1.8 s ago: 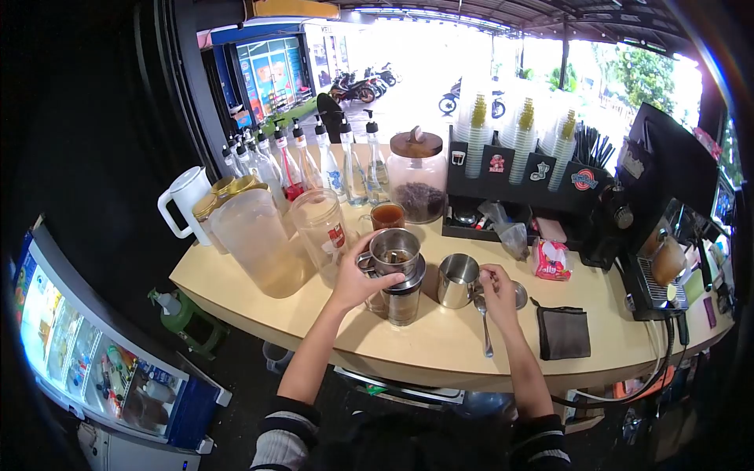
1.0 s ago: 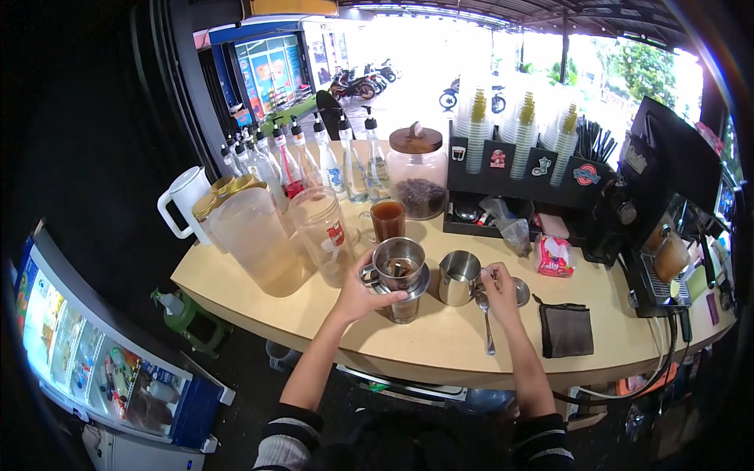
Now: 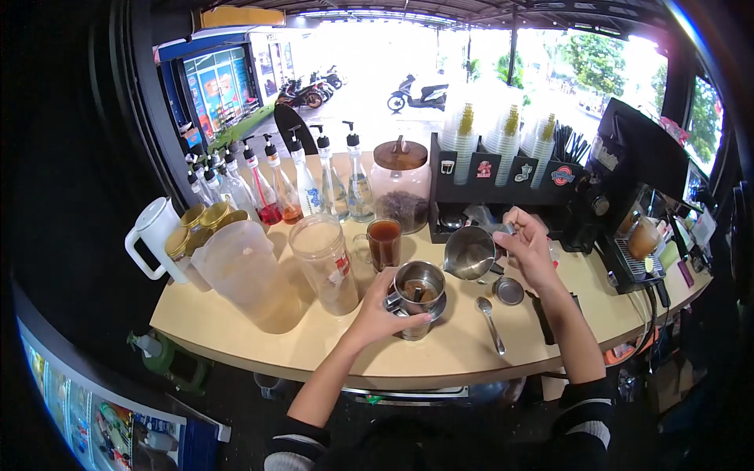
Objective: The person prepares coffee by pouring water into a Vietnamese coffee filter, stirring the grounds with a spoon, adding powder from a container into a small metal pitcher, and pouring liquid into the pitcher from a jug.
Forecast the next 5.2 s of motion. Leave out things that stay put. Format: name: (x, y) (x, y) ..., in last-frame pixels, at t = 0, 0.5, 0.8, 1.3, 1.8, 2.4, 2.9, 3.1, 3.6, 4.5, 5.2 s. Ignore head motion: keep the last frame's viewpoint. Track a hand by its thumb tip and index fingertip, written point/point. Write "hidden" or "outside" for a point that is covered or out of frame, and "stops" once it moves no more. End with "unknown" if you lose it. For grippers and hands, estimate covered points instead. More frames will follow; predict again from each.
small steel pitcher: (471, 253) (452, 253) (449, 253) (446, 252) (444, 253) (443, 240) (443, 235) (452, 236) (465, 270) (441, 268) (441, 268)
metal spoon: (490, 324) (490, 324) (490, 324) (490, 324) (490, 324) (490, 324) (490, 324) (490, 324) (490, 324) (487, 313) (463, 274)
right hand: (495, 232)/(505, 232) (470, 232)/(485, 225) (463, 235)/(479, 227) (455, 235)/(474, 229) (453, 236)/(471, 227) (452, 225)/(471, 216) (453, 216)/(471, 212) (464, 213)/(480, 212) (481, 252)/(491, 253) (484, 297)/(490, 290) (481, 272)/(483, 268)

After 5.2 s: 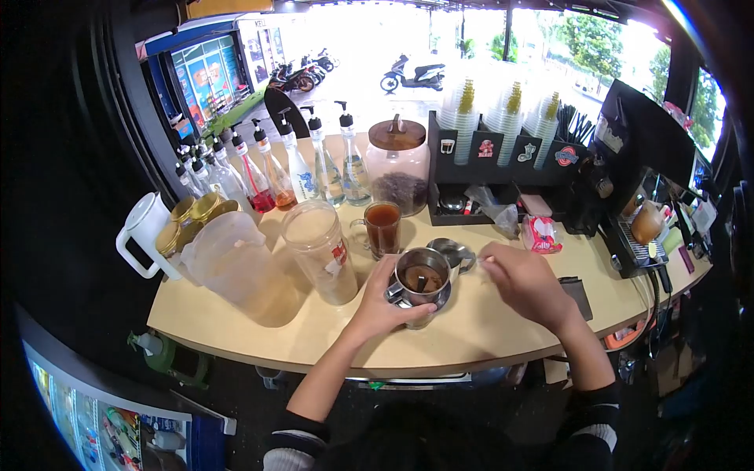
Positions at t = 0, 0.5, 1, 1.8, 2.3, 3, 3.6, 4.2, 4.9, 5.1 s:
metal spoon: (469, 261) (428, 266) (439, 266) (439, 260) (422, 262) (445, 272) (452, 274) (446, 272) stops
right hand: (489, 260)/(492, 256) (431, 254)/(432, 250) (441, 273)/(440, 263) (441, 260)/(438, 252) (432, 269)/(428, 254) (441, 255)/(438, 249) (449, 263)/(446, 262) stops

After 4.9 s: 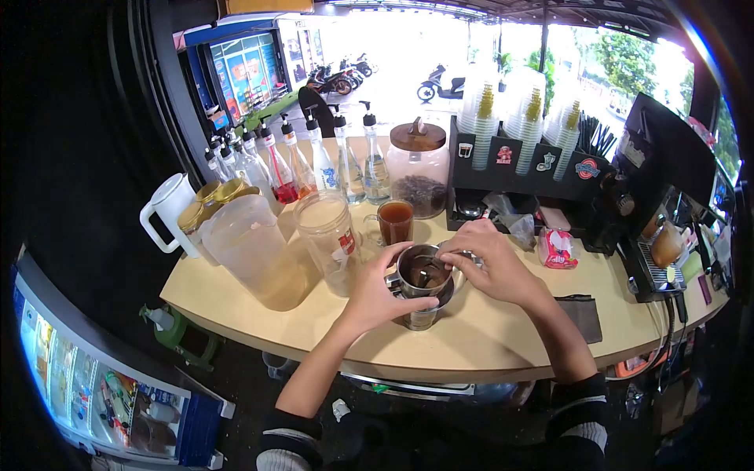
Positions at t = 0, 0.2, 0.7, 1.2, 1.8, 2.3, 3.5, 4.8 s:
right hand: (447, 266)/(441, 259) (448, 263)/(443, 259) (451, 262)/(445, 260) (452, 258)/(447, 256) (461, 271)/(453, 271) (463, 261)/(455, 261) (442, 266)/(444, 263) (438, 259)/(443, 259)

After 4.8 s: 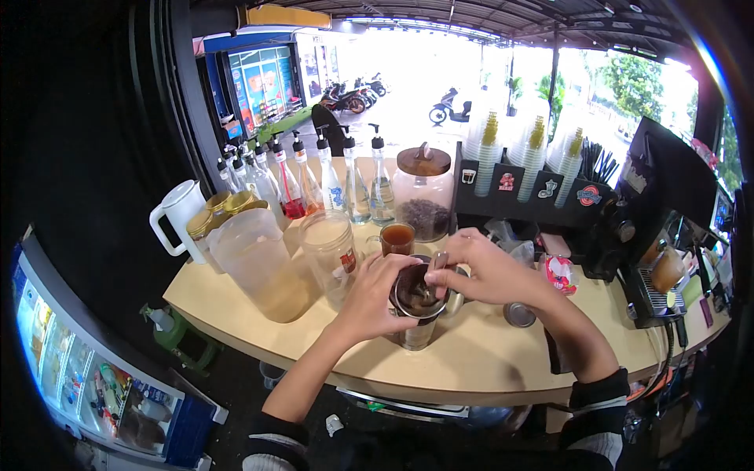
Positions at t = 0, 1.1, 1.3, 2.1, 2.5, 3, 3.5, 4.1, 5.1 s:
metal spoon: (432, 273) (421, 272) (430, 272) (440, 273) (439, 289) (443, 285) (426, 291) (438, 291) (449, 278)
left hand: (415, 320)/(416, 262) (415, 317)/(412, 264) (416, 321)/(414, 263) (428, 309)/(399, 255) (437, 307)/(403, 256) (440, 309)/(405, 259) (421, 307)/(400, 250) (417, 310)/(414, 253) (427, 317)/(405, 261)
right hand: (432, 282)/(437, 282) (414, 275)/(428, 268) (427, 286)/(430, 288) (462, 274)/(457, 267) (449, 307)/(450, 291) (459, 300)/(454, 290) (442, 305)/(439, 296) (447, 304)/(444, 291) (471, 283)/(463, 276)

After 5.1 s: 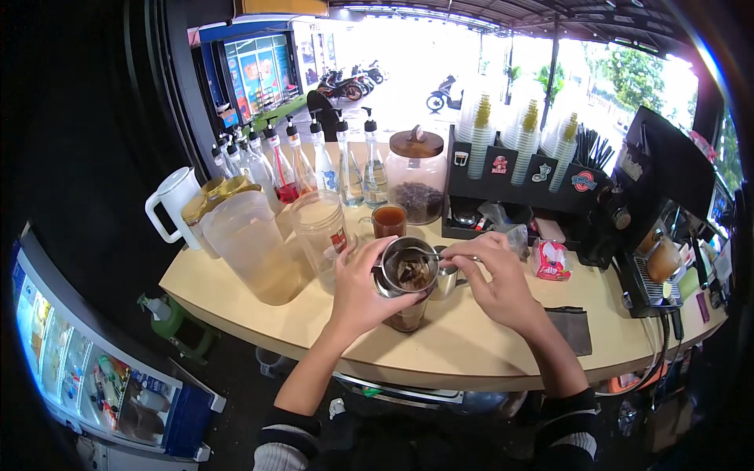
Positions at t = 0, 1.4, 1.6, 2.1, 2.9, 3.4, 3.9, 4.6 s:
small steel pitcher: (443, 274) (442, 269) (449, 272) (470, 240) (429, 225) (440, 226) (444, 227) (437, 220)
metal spoon: (437, 256) (381, 252) (375, 256) (371, 257) (369, 257) (371, 257) (373, 258) (354, 243)
left hand: (416, 296)/(394, 239) (380, 250)/(380, 250) (373, 252)/(377, 252) (366, 254)/(370, 254) (368, 255)/(373, 256) (369, 253)/(374, 256) (370, 254)/(374, 257) (350, 239)/(353, 239)
right hand: (459, 260)/(451, 253) (463, 270)/(464, 273) (469, 265)/(471, 276) (495, 221)/(502, 228) (439, 206)/(459, 202) (447, 212)/(469, 209) (451, 212)/(470, 205) (445, 208)/(466, 203)

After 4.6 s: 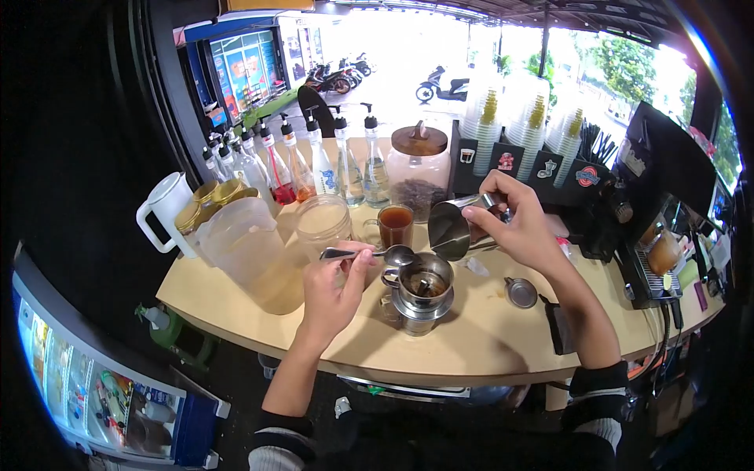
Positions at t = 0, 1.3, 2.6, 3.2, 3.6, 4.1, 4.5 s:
small steel pitcher: (458, 228) (463, 238) (461, 291) (455, 310) stops
metal spoon: (370, 254) (370, 265) (402, 288) (449, 291) (445, 290) (440, 289) (437, 288)
left hand: (365, 252)/(368, 250) (368, 262)/(371, 262) (405, 284)/(400, 280) (436, 303)/(422, 276) (434, 310)/(415, 260) stops
right hand: (466, 215)/(487, 210) (472, 226)/(494, 221) (484, 276)/(489, 285) (453, 298)/(449, 280) (451, 297)/(447, 288) (454, 302)/(443, 295) (452, 301)/(441, 290)

